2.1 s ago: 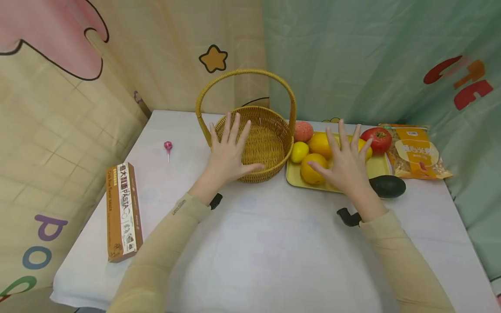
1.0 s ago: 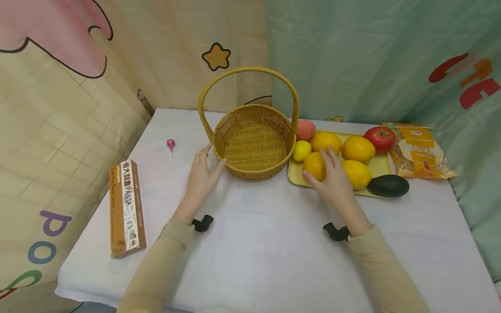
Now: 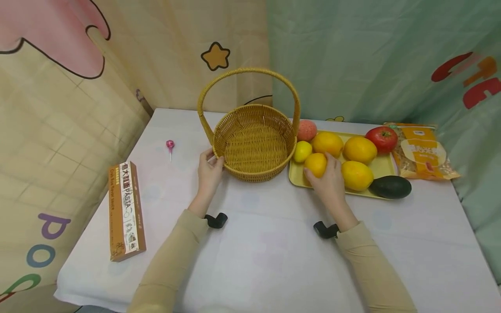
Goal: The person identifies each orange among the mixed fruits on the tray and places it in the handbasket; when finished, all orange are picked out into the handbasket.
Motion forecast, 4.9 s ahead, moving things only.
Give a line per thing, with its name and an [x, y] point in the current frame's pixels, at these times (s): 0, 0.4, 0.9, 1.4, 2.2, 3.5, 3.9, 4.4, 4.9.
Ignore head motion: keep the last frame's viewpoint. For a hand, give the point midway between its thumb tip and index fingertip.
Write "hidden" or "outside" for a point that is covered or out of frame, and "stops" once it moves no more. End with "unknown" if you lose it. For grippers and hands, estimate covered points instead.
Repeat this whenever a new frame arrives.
orange: [316, 166] [316, 166] [306, 151] [248, 150] [232, 160] stops
right hand: [316, 161] [316, 162] [304, 146] [243, 143] [227, 153] [322, 150] [358, 159] [358, 166] [349, 169]

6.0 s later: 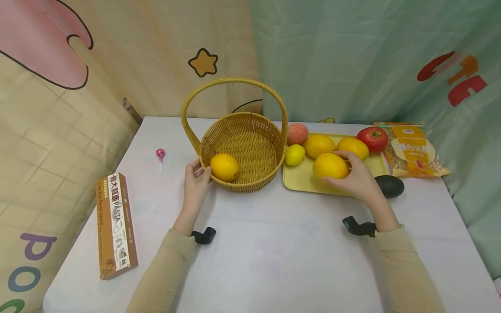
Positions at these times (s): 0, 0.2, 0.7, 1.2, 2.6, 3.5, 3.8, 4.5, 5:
orange: [330, 168] [312, 162] [274, 152] [255, 152] stops
right hand: [329, 164] [312, 158] [274, 149] [252, 148] [247, 151] [314, 138] [323, 137] [319, 139] [314, 143]

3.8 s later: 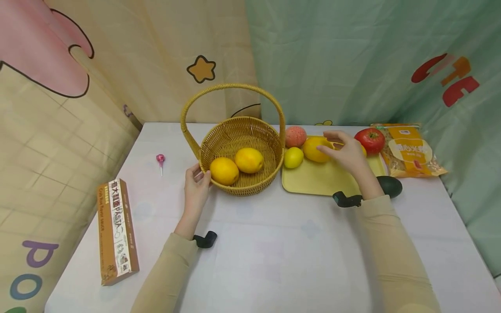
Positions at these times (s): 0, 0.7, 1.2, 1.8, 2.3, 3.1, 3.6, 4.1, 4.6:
orange: [316, 149] [317, 149] [315, 148] [317, 147] [306, 149] [254, 166] [253, 165] [254, 166] [257, 168]
right hand: [320, 139] [316, 141] [312, 145] [316, 143] [309, 142] [249, 164] [249, 164] [250, 163] [261, 151]

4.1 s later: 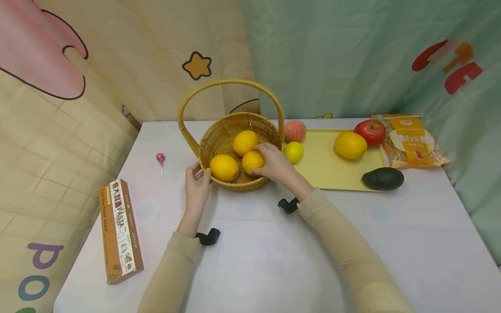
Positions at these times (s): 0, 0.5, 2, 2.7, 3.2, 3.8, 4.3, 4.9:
orange: [350, 145] [350, 145] [348, 145] [347, 145] [347, 145] [318, 144] [268, 146] [226, 137]
right hand: [249, 160] [260, 147] [347, 134] [346, 141] [348, 142] [320, 139] [269, 140] [226, 131]

